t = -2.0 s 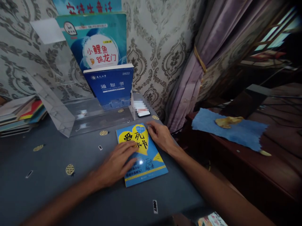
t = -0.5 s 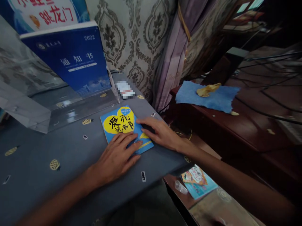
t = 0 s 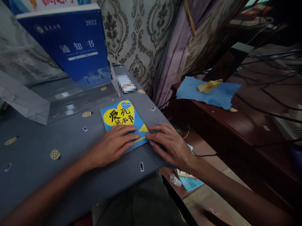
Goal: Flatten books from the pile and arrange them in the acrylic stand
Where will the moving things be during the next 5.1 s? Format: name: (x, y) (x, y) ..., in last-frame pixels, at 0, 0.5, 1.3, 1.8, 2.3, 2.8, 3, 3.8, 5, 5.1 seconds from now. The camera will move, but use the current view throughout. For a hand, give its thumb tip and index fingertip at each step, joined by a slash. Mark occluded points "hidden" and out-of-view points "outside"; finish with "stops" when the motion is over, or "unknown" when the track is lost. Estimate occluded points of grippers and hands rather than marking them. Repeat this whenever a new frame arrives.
light blue book with yellow heart: (125, 126) (124, 128) (124, 130) (122, 132) (122, 133) (122, 132) (122, 131) (129, 124) stops
left hand: (133, 143)/(140, 137) (126, 139)/(135, 137) (126, 138)/(136, 136) (124, 138)/(132, 134) (124, 138)/(131, 134) (124, 137)/(131, 133) (124, 136)/(130, 131) (118, 126)/(122, 120) (112, 121)/(107, 110) (109, 121)/(106, 110)
right hand: (151, 142)/(142, 140) (141, 155)/(129, 153) (150, 143)/(141, 141) (150, 144)/(141, 143) (149, 144)/(142, 144) (148, 143)/(142, 142) (141, 137)/(135, 132) (125, 104)/(123, 102) (126, 103)/(125, 102) (126, 103)/(125, 102)

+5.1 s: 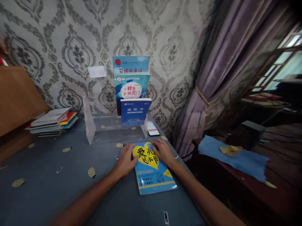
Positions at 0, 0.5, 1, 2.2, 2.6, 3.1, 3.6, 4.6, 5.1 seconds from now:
light blue book with yellow heart: (152, 166) (152, 166) (151, 167) (151, 165) (151, 165) (152, 165) (146, 162) (141, 145) (139, 140)
left hand: (137, 156)/(136, 145) (139, 154)/(136, 141) (141, 158)/(141, 149) (142, 153)/(139, 144) (144, 155)/(139, 145) (145, 155)/(139, 147) (139, 151)/(133, 143) (135, 144)/(128, 126) (132, 140)/(124, 124)
right hand: (152, 145)/(151, 143) (153, 145)/(151, 144) (150, 146)/(152, 144) (152, 143)/(149, 142) (151, 143)/(151, 142) (151, 143)/(151, 142) (151, 147)/(148, 142) (150, 144)/(145, 137) (149, 142)/(145, 132)

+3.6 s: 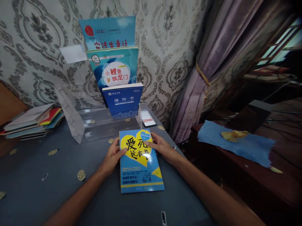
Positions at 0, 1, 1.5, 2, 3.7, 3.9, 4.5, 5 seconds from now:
light blue book with yellow heart: (140, 159) (132, 141) (130, 136) (130, 134) (128, 128) (128, 125) (126, 113) (123, 93)
left hand: (130, 149)/(125, 138) (124, 142)/(116, 120) (120, 137)/(112, 119) (118, 146)/(119, 132) (119, 136)/(117, 129) (119, 133)/(116, 127) (116, 121)/(113, 113) (111, 104)/(105, 89)
right hand: (144, 143)/(142, 136) (142, 140)/(137, 131) (141, 138)/(136, 126) (142, 135)/(137, 127) unknown

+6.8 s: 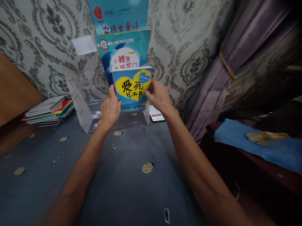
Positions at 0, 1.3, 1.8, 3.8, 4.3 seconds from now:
left hand: (121, 98)/(113, 85) (119, 102)/(117, 98) (119, 102)/(118, 99) (115, 99)/(114, 86) (119, 100)/(115, 84)
right hand: (145, 90)/(144, 86) (146, 91)/(143, 92) (146, 92)/(145, 90) unknown

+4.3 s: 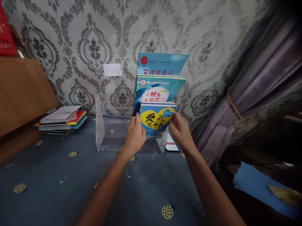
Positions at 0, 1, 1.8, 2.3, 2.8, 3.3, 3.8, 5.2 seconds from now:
left hand: (142, 127)/(140, 111) (135, 128)/(140, 123) (137, 128)/(140, 121) (130, 126)/(135, 121) (134, 129)/(139, 122) (140, 131)/(139, 116) (140, 131)/(138, 116) (141, 127)/(139, 109)
right hand: (167, 125)/(165, 109) (164, 132)/(162, 125) (166, 129)/(165, 118) (167, 129)/(167, 117) (166, 130)/(163, 120) (166, 130)/(164, 118) (166, 130)/(164, 119) (158, 113)/(156, 105)

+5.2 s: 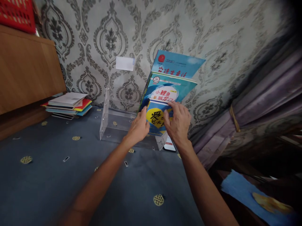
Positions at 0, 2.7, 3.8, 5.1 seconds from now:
thin white booklet: (68, 99) hidden (69, 96) (71, 154)
left hand: (147, 122)/(147, 105) (94, 103)/(102, 100) (71, 104)/(72, 104) (79, 131)/(77, 134)
right hand: (165, 111)/(165, 103) (135, 165)/(128, 165) (134, 164)/(128, 166) (133, 166)/(126, 166)

